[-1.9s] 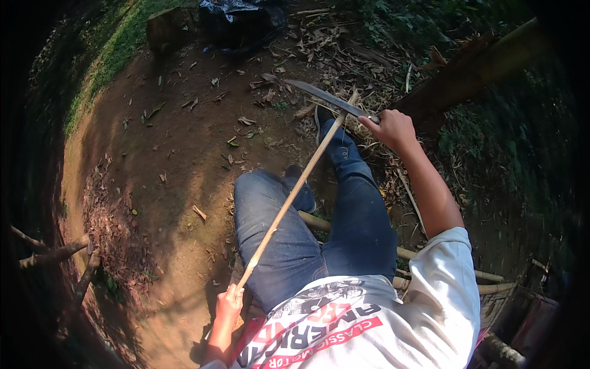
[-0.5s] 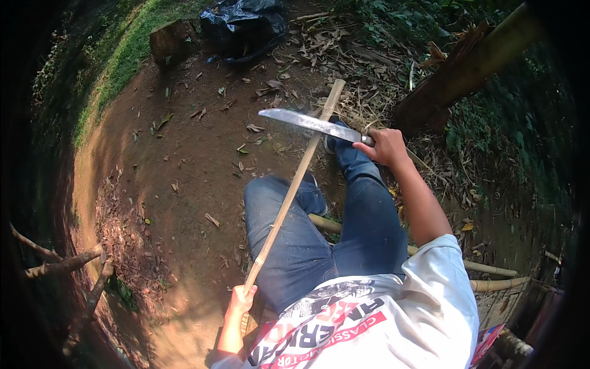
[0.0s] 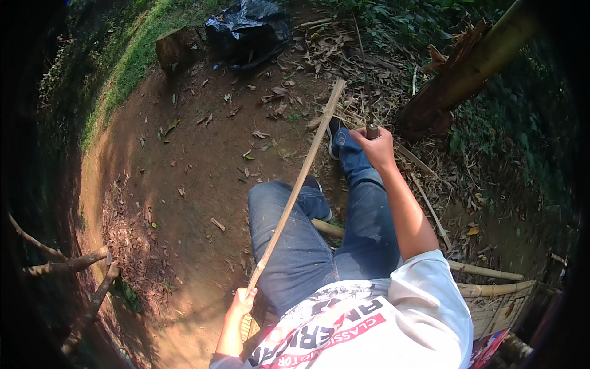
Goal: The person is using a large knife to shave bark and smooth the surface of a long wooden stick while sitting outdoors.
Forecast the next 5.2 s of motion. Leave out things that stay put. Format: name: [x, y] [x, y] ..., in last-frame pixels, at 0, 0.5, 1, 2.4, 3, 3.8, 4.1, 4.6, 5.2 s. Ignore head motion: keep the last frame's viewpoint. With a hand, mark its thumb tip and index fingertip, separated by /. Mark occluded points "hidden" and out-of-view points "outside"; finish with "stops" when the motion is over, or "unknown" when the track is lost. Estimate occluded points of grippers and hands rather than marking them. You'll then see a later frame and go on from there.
long pale wooden stick: [293, 197] [293, 200] [294, 199] [289, 209] [156, 183] [179, 188] [227, 212] [286, 234] [296, 213]
large knife with wooden handle: [368, 103] [401, 108] [410, 109] [416, 178] [387, 154] [349, 146] [373, 143] [370, 145] [323, 160]
left hand: [256, 288]/[248, 299] [258, 287]/[250, 298] [258, 286]/[249, 295] [254, 282]/[253, 290] [180, 215]/[199, 227] [266, 188]/[274, 183] [309, 206]/[313, 197] [244, 252]/[231, 239] [265, 271]/[260, 285]
right hand: [352, 132]/[361, 138] [370, 132]/[378, 142] [379, 139]/[386, 141] [426, 210]/[429, 206] [399, 194]/[407, 196] [344, 216]/[348, 194] [366, 207]/[371, 197] [389, 188]/[395, 184] [366, 190]/[369, 180]

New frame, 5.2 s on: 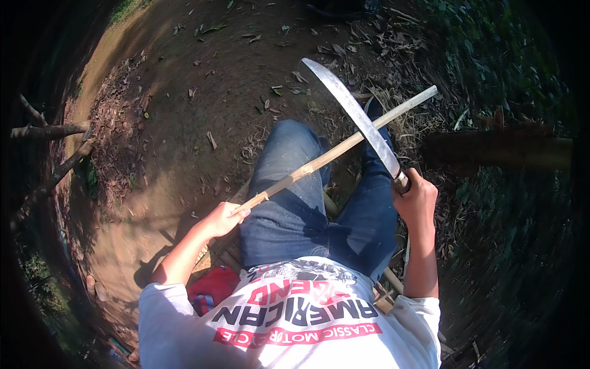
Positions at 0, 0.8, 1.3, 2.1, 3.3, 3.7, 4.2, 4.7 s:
long pale wooden stick: [310, 168] [307, 172] [302, 175] [297, 174] [298, 169] [289, 174] stops
large knife with wooden handle: [372, 134] [330, 152] [336, 147] [316, 151] [357, 119] [342, 126] [327, 133] [342, 125]
right hand: [394, 184]/[403, 177] [344, 172]/[369, 179] [349, 167]/[373, 176] [338, 168]/[364, 175] [369, 141]/[392, 153] [357, 146]/[382, 156] [350, 150]/[376, 158] [362, 145]/[385, 159]

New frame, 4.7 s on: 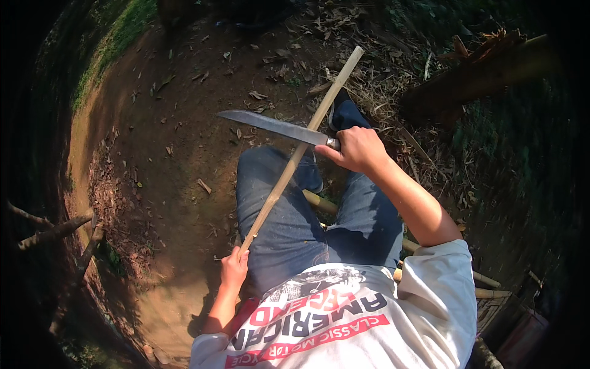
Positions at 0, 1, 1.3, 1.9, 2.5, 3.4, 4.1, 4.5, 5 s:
large knife with wooden handle: [297, 133] [338, 83] [324, 113] [353, 80] [335, 114] [410, 89] [281, 154] [364, 75] [365, 71]
right hand: [323, 145]/[354, 147] [355, 113]/[381, 123] [349, 131]/[377, 127] [373, 113]/[396, 120] [368, 133]/[395, 134] [408, 113]/[408, 136] [310, 186]/[318, 177] [370, 111]/[376, 117] [370, 117]/[373, 108]

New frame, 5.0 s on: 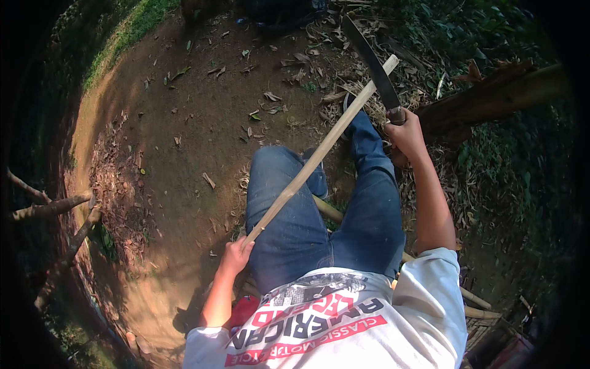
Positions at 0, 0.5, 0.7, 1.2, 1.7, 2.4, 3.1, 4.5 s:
large knife with wooden handle: [383, 85] [366, 108] [380, 94] [373, 105] [364, 105] [383, 109] [387, 108] [377, 110]
right hand: [385, 129]/[388, 121] [389, 143]/[393, 140] [387, 137]/[391, 136] [392, 145]/[396, 146] [380, 146]/[384, 147] [401, 147]/[404, 148] [400, 150]/[402, 151] [394, 148]/[396, 147]

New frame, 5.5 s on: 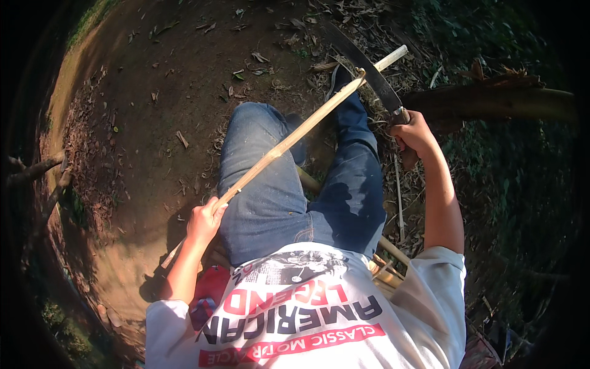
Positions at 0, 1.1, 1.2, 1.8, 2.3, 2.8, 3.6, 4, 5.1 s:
large knife with wooden handle: [378, 83] [378, 96] [382, 97] [382, 101] [372, 104] [368, 103] [374, 104] [364, 109] [350, 120]
right hand: [387, 131]/[391, 130] [388, 149]/[393, 144] [387, 152]/[392, 146] [386, 158]/[391, 149] [381, 157]/[387, 152] [376, 158]/[381, 155] [382, 166]/[386, 157] [375, 168]/[379, 159] [363, 178]/[368, 169]

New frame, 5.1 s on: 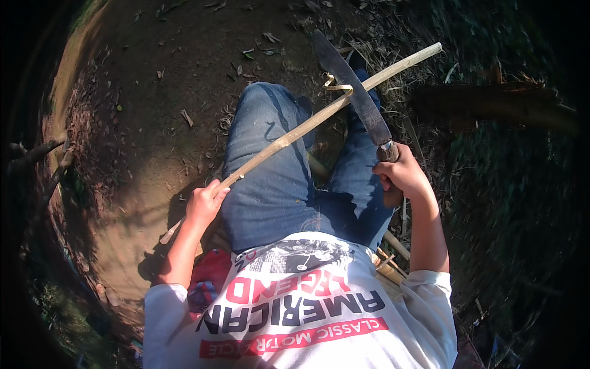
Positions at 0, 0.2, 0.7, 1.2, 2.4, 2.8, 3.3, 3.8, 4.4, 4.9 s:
large knife with wooden handle: [365, 107] [381, 96] [372, 101] [361, 106] [375, 99] [353, 110] [342, 116] [331, 118] [361, 104] [344, 112]
right hand: [375, 170]/[380, 160] [382, 161]/[389, 154] [378, 172]/[384, 162] [369, 175]/[374, 165] [367, 164]/[373, 157] [359, 182]/[366, 170] [351, 189]/[356, 176] [346, 189]/[349, 178] [351, 165]/[352, 156] [342, 176]/[346, 167]

